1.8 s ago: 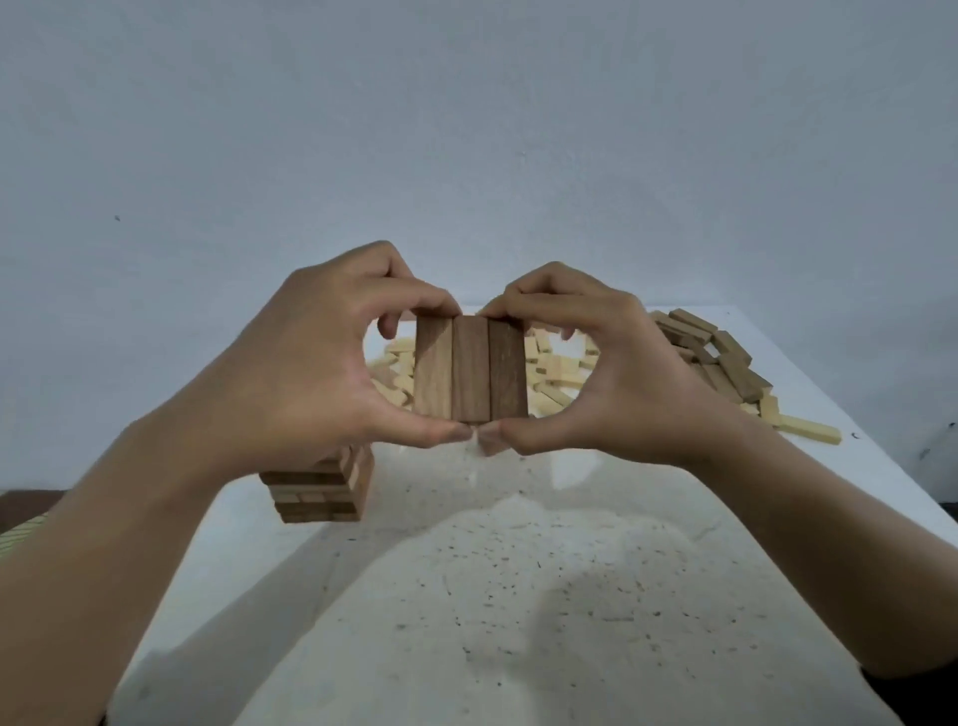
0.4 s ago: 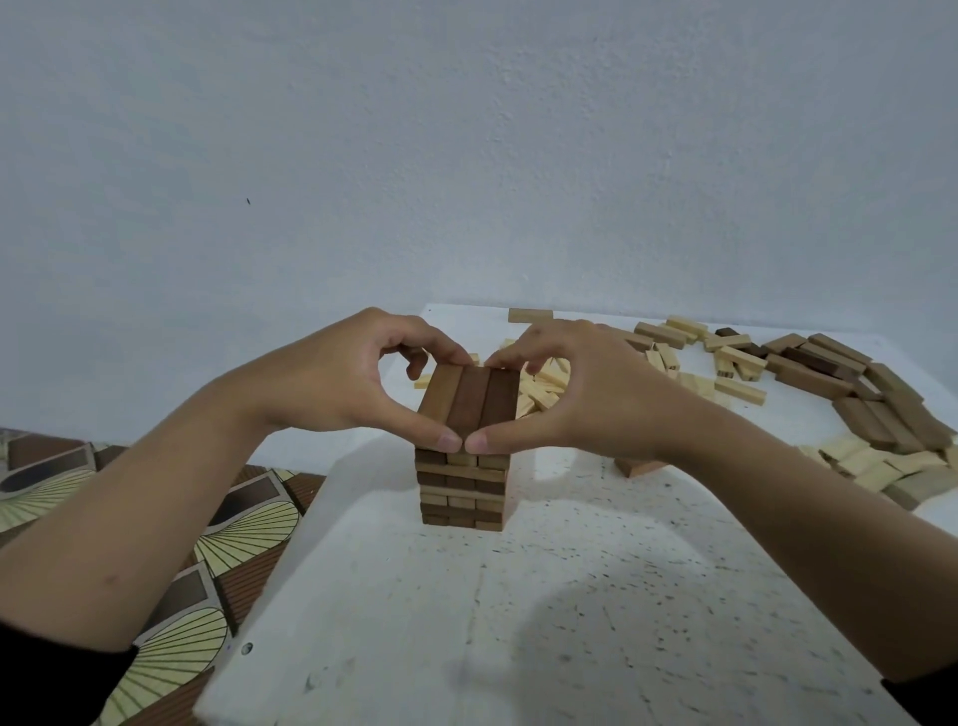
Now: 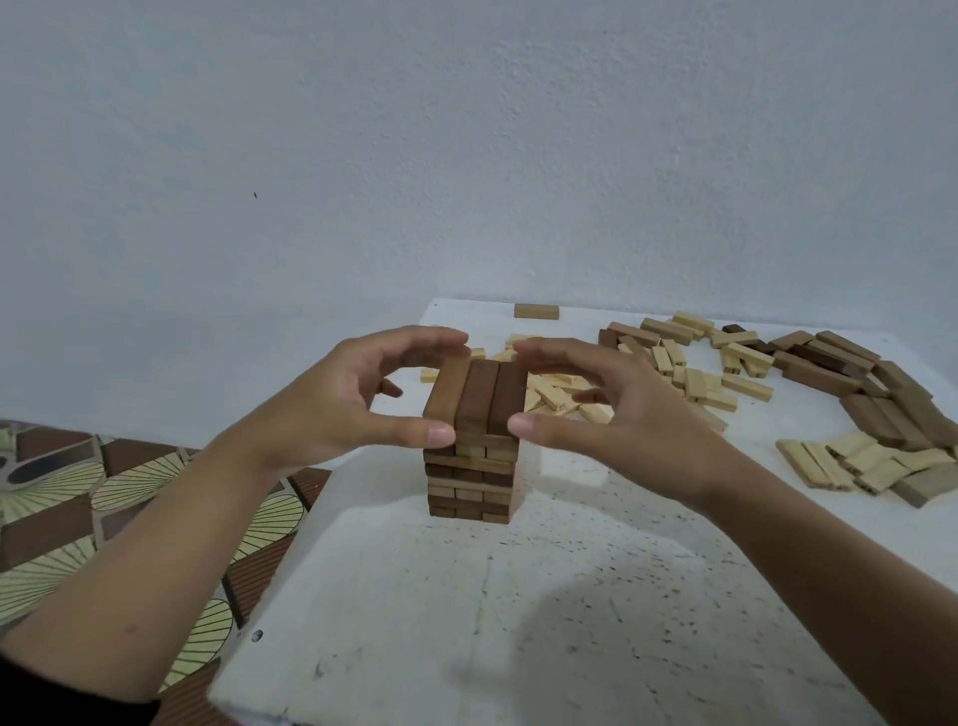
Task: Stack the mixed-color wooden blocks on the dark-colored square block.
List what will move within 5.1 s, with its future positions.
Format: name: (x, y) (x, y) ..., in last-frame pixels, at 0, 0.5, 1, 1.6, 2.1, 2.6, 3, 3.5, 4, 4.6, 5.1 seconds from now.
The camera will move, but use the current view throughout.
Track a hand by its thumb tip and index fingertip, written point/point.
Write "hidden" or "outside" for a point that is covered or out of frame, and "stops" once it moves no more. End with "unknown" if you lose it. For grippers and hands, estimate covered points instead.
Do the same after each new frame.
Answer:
tan wooden block: hidden hidden hidden (513, 369) (517, 371) (520, 366) (534, 261) (707, 197) (725, 488) (670, 512) (662, 503)
olive-tan wooden block: (536, 311) (536, 311) (536, 311) (536, 311) (536, 311) (546, 316) (586, 279) (732, 319) (767, 484) (722, 523) (718, 521)
left hand: (448, 434)/(465, 345) (464, 433)/(471, 348) (432, 355)/(457, 323) (489, 338)/(499, 340) (513, 363)/(519, 364) (507, 370)/(514, 356) (515, 274)/(519, 266) (722, 211)/(743, 182) (748, 501)/(759, 469) (709, 533)/(679, 481) (704, 546)/(713, 509)
right hand: (518, 427)/(511, 348) (500, 439)/(503, 352) (573, 350)/(563, 339) (596, 318)/(594, 319) (540, 302)/(533, 288) (548, 316)/(546, 310) (590, 275)/(584, 265) (724, 306)/(705, 282) (741, 460)/(739, 447) (697, 491)/(688, 484) (701, 445)/(653, 439)

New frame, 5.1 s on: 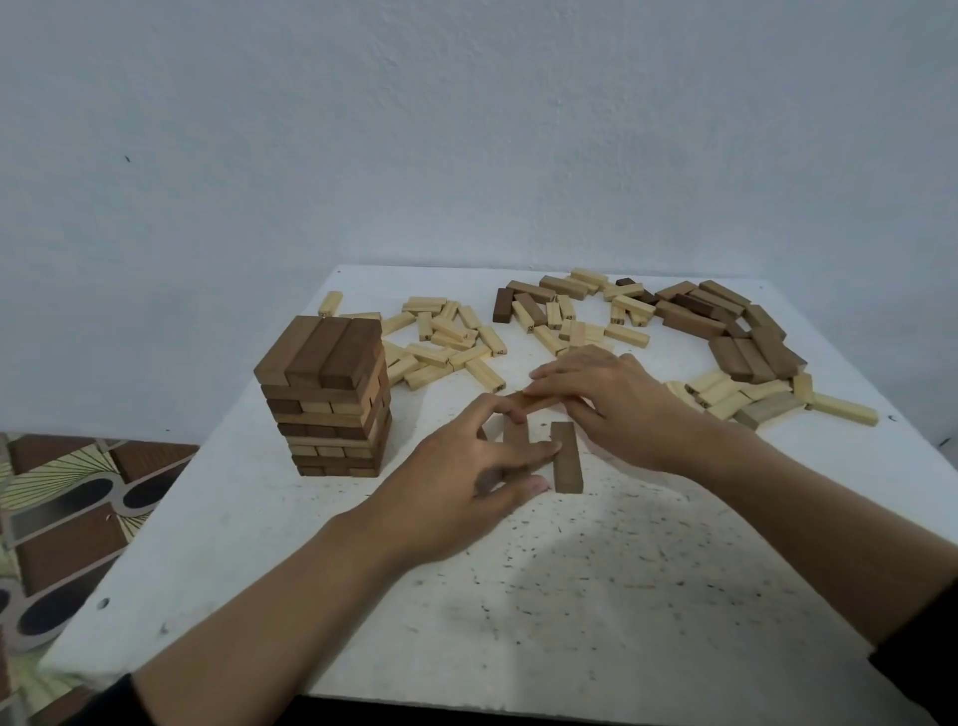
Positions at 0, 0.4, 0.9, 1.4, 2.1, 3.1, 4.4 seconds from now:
tan wooden block: (516, 445) (517, 451) (520, 453) (523, 456) (524, 463) (542, 429) (540, 428)
olive-tan wooden block: (566, 457) (561, 455) (550, 456) (546, 456) (549, 467) (546, 447) (541, 448)
reddish-brown wooden block: (533, 401) (573, 415) (575, 456) (572, 458) (573, 464) (548, 469) (542, 471)
left hand: (549, 480)/(566, 447) (549, 484)/(557, 449) (547, 483)/(551, 435) (555, 490)/(551, 415) (556, 508)/(546, 411) (539, 487)/(548, 394) (546, 484)/(523, 389)
right hand: (566, 390)/(526, 388) (591, 413)/(566, 407) (581, 471)/(574, 452) (572, 471)/(561, 439) (593, 470)/(558, 410) (562, 490)/(564, 394) (582, 476)/(569, 414)

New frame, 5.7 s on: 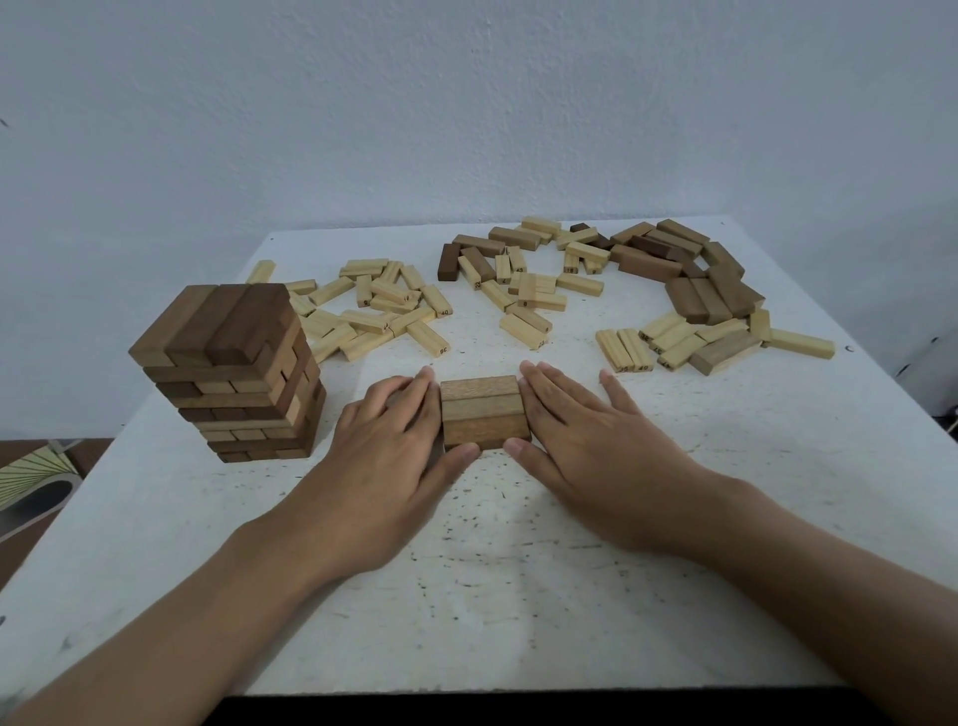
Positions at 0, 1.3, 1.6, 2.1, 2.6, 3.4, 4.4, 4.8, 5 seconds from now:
tan wooden block: (479, 388) (488, 388) (482, 387) (485, 390) (489, 395) (492, 397) (452, 211) (227, 142) (197, 195)
olive-tan wooden block: (482, 407) (487, 407) (485, 406) (486, 409) (492, 416) (493, 417) (451, 252) (207, 171) (176, 217)
reddish-brown wooden block: (486, 431) (489, 430) (488, 430) (489, 433) (495, 440) (495, 442) (451, 297) (195, 210) (160, 248)
left hand: (475, 441)/(448, 375) (491, 430)/(478, 373) (486, 441)/(466, 352) (486, 448)/(470, 380) (491, 455)/(477, 380) (490, 460)/(477, 375) (432, 320)/(403, 207) (153, 229)/(208, 141) (133, 277)/(179, 203)
right hand: (513, 437)/(515, 372) (508, 448)/(494, 355) (511, 448)/(495, 356) (516, 455)/(501, 368) (516, 459)/(504, 385) (519, 461)/(503, 386) (488, 328)/(485, 202) (239, 246)/(268, 183) (185, 275)/(225, 228)

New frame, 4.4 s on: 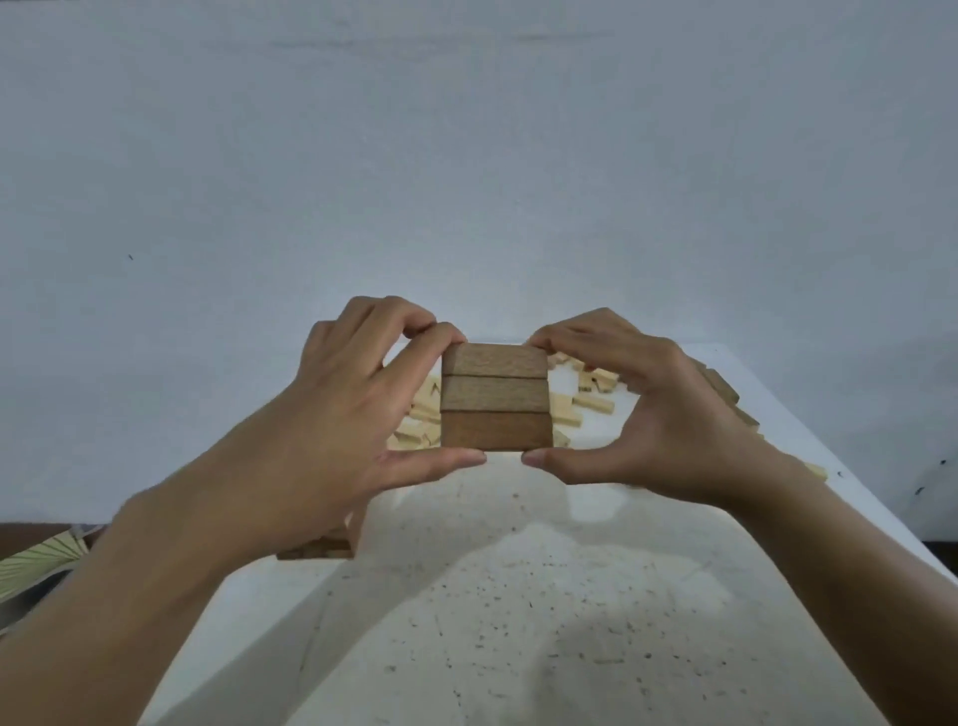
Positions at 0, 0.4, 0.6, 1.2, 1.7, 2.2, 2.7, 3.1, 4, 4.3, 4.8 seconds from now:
tan wooden block: (495, 361) (342, 314) (309, 343) (303, 388) (304, 396) stops
olive-tan wooden block: (495, 394) (331, 338) (296, 362) (289, 405) (292, 413) stops
reddish-brown wooden block: (495, 430) (323, 366) (285, 385) (279, 427) (281, 435) stops
left hand: (483, 449)/(460, 358) (298, 383)/(331, 316) (260, 405)/(295, 349) (254, 438)/(292, 387) (255, 450)/(291, 395) (249, 453)/(295, 386) (237, 364)/(282, 335) (323, 313)/(331, 320) (481, 379)/(479, 368) (480, 378)/(479, 371) (465, 360)/(469, 341)
right hand: (523, 454)/(521, 358) (349, 391)/(366, 342) (302, 408)/(327, 369) (283, 450)/(319, 391) (284, 460)/(323, 396) (278, 461)/(323, 394) (312, 377)/(337, 344) (445, 323)/(449, 323) (527, 367)/(522, 362) (500, 359)/(498, 373) (498, 367)/(495, 373)

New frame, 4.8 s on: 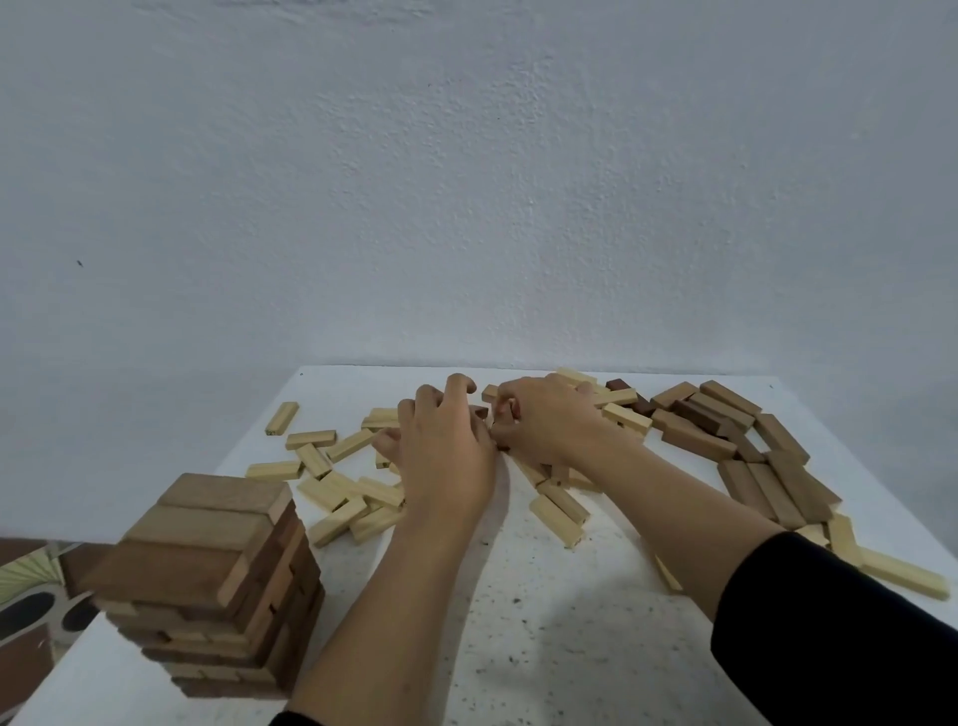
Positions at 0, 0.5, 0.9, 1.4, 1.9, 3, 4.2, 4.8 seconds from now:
dark brown wooden block: (479, 415) (493, 496) (509, 590) (519, 614) (520, 612) (516, 625) (502, 626) (512, 620)
medium brown wooden block: (501, 434) (519, 457) (539, 481) (558, 621) (562, 622) (562, 622) (553, 625) (549, 632)
light brown wooden block: (494, 394) (494, 394) (494, 394) (494, 394) (511, 397) (567, 536) (584, 610) (579, 622)
left hand: (462, 408)/(467, 382) (459, 455)/(481, 408) (479, 536)/(509, 546) (501, 560)/(520, 560) (504, 549)/(519, 553) (551, 608)/(544, 576) (569, 688)/(533, 540) (570, 712)/(547, 546)
right hand: (504, 413)/(500, 420) (504, 421)/(509, 427) (530, 469)/(550, 472) (540, 575)/(550, 577) (516, 392)/(511, 372) (563, 527)/(557, 511) (565, 622)/(558, 576) (569, 691)/(550, 566)

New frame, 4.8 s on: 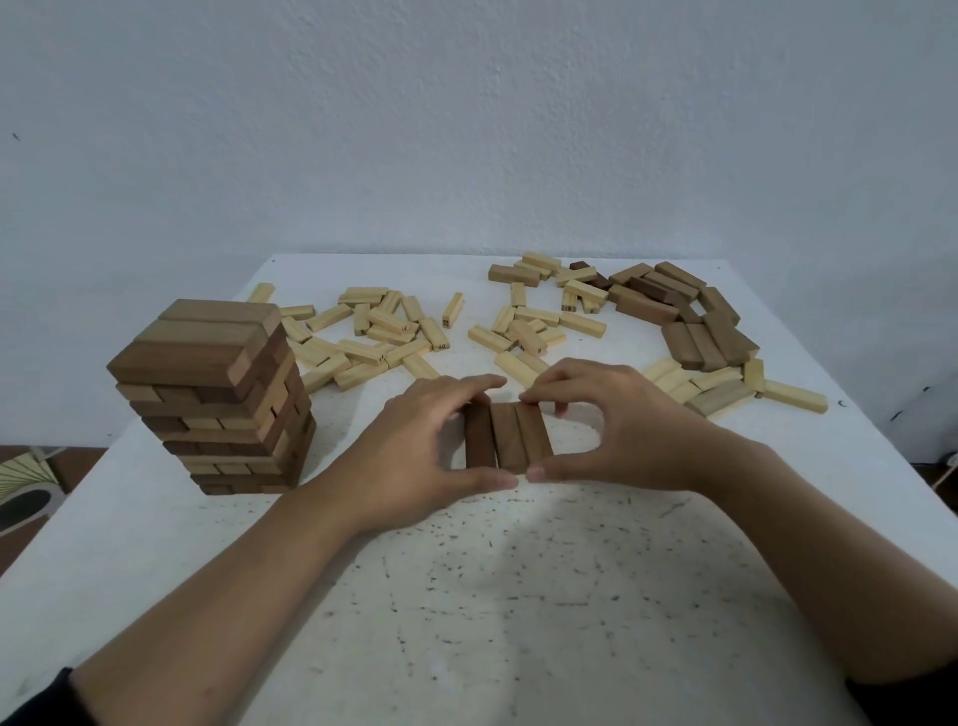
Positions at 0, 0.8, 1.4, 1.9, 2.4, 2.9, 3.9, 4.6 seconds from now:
dark brown wooden block: (479, 436) (485, 441) (488, 441) (484, 418) (434, 322) (186, 258) (115, 321) (130, 322)
medium brown wooden block: (509, 437) (511, 442) (514, 443) (512, 419) (478, 321) (238, 264) (160, 324) (174, 325)
light brown wooden block: (534, 434) (539, 441) (542, 440) (542, 420) (522, 326) (278, 264) (185, 320) (204, 324)
left hand: (523, 482)/(508, 376) (507, 482)/(502, 385) (518, 490)/(504, 411) (518, 477)/(501, 378) (471, 405)/(455, 273) (210, 329)/(252, 226) (144, 361)/(207, 290) (142, 368)/(209, 293)
right hand: (523, 474)/(511, 396) (527, 478)/(513, 403) (523, 480)/(514, 410) (520, 464)/(521, 383) (490, 387)/(485, 264) (240, 336)/(258, 241) (139, 374)/(168, 312) (145, 371)/(195, 282)

